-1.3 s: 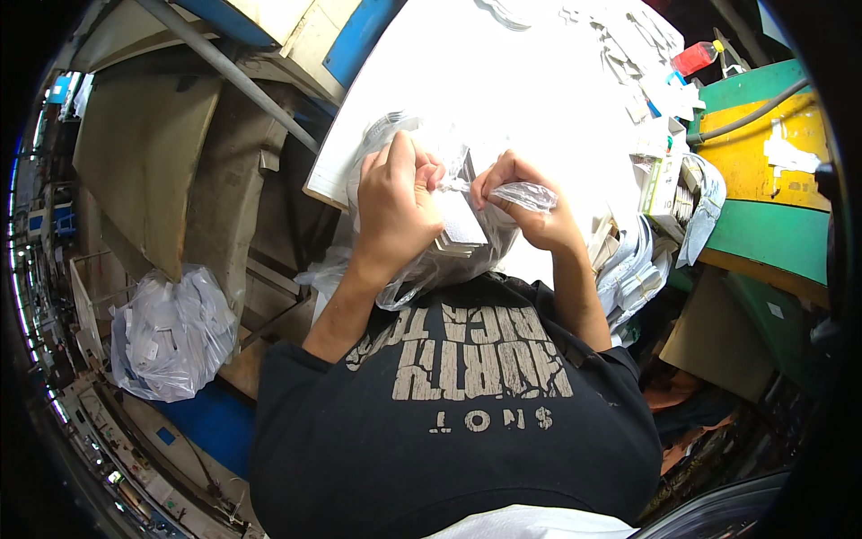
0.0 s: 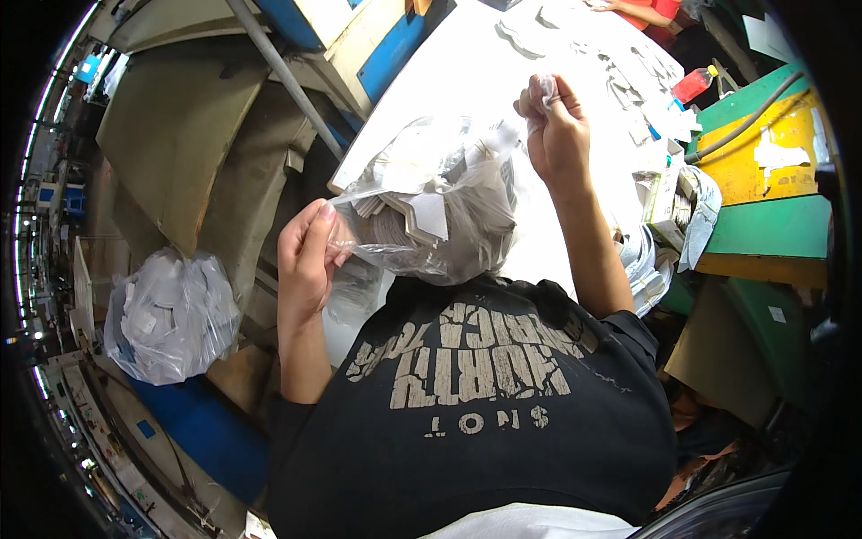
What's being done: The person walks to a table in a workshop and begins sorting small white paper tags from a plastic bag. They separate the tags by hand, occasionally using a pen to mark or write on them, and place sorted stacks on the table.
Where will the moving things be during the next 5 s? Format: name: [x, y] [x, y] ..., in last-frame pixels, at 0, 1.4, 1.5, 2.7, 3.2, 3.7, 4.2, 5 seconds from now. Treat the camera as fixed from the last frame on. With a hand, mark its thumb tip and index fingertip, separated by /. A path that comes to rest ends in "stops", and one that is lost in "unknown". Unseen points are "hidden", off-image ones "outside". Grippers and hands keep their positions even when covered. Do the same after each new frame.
clear plastic bag of white paper tags: [438, 201] [474, 196] [474, 196] [450, 198] [450, 191] [454, 190] [454, 186] [452, 180]
left hand: [329, 207]/[327, 241] [485, 137]/[492, 171] [486, 136]/[490, 171] [432, 164]/[436, 163] [416, 191]/[426, 182] [428, 198]/[437, 194] [440, 212]/[445, 167] [461, 207]/[456, 160]
right hand: [544, 81]/[532, 84] [492, 211]/[491, 196] [491, 212]/[490, 197] [423, 217]/[448, 206] [434, 212]/[448, 217] [421, 221]/[444, 208] [438, 190]/[450, 210] [480, 161]/[461, 170]

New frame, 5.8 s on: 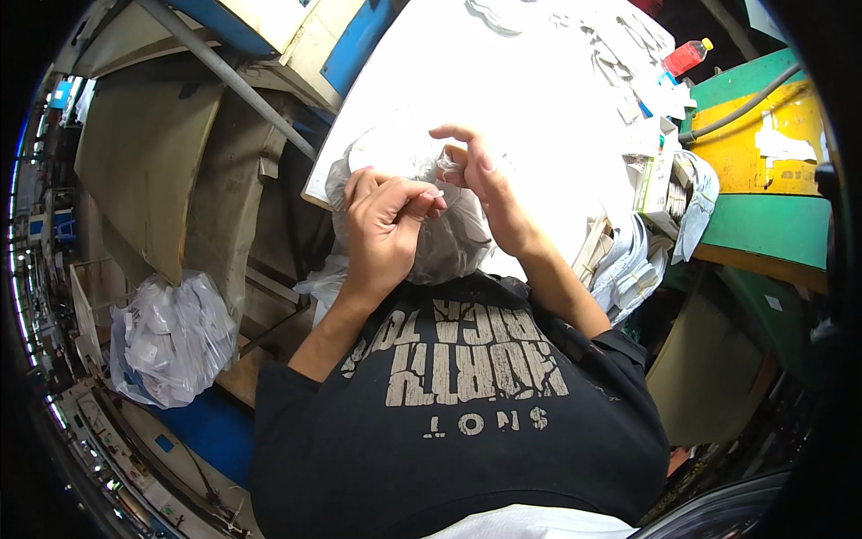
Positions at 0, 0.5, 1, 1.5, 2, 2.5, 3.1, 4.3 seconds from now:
left hand: [432, 192]/[435, 200] [430, 194]/[439, 189] [405, 195]/[414, 182] [413, 189]/[399, 172] [412, 188]/[393, 173] [423, 204]/[413, 181] [451, 195]/[393, 202] [438, 201]/[431, 185]
right hand: [477, 153]/[435, 138] [419, 183]/[438, 181] [411, 200]/[425, 194] [418, 210]/[433, 206] [413, 204]/[432, 214] [435, 182]/[435, 215] [461, 166]/[456, 196] [475, 176]/[441, 122]

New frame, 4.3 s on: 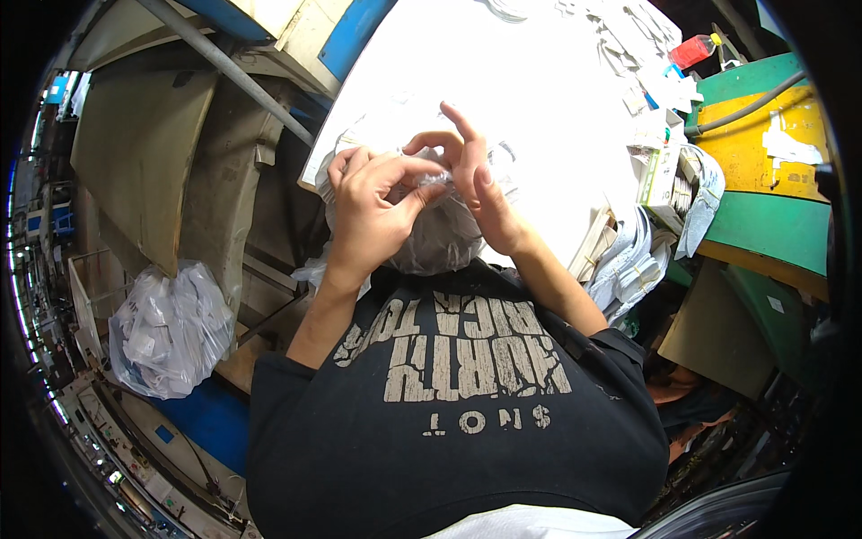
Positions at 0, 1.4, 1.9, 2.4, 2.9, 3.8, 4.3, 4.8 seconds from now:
left hand: [438, 190]/[431, 173] [425, 172]/[405, 181] [423, 172]/[406, 180] [423, 176]/[409, 182] [420, 183]/[414, 188] [426, 175]/[414, 183] [426, 171]/[413, 179] [403, 174]/[388, 185]
right hand: [477, 166]/[442, 108] [422, 196]/[425, 188] [430, 202]/[432, 189] [441, 173]/[441, 162] [441, 154]/[443, 148] [438, 197]/[437, 178] [451, 179]/[444, 172] [461, 169]/[462, 158]

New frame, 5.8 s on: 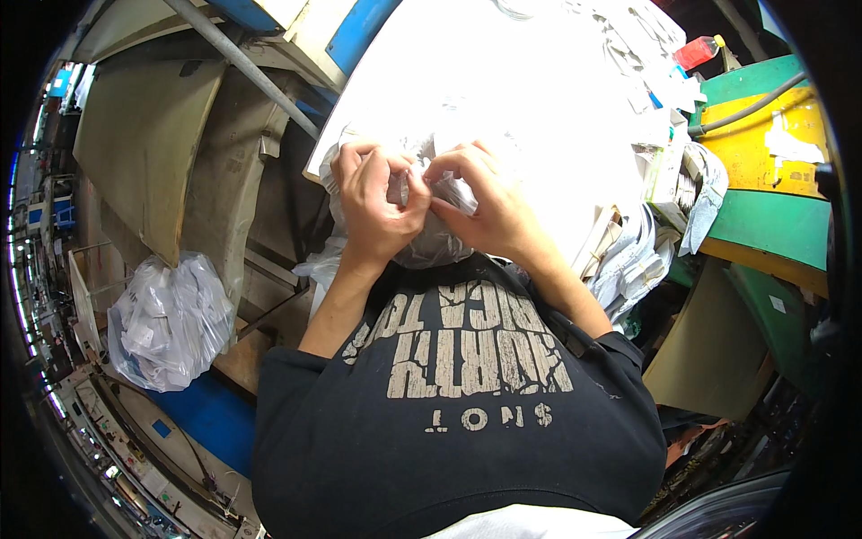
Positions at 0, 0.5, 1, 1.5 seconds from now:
left hand: [418, 172]/[408, 174] [416, 167]/[405, 172] [404, 165]/[397, 172] [419, 195]/[408, 201]
right hand: [433, 201]/[432, 181] [429, 199]/[430, 176] [446, 207]/[449, 195] [445, 163]/[446, 157]

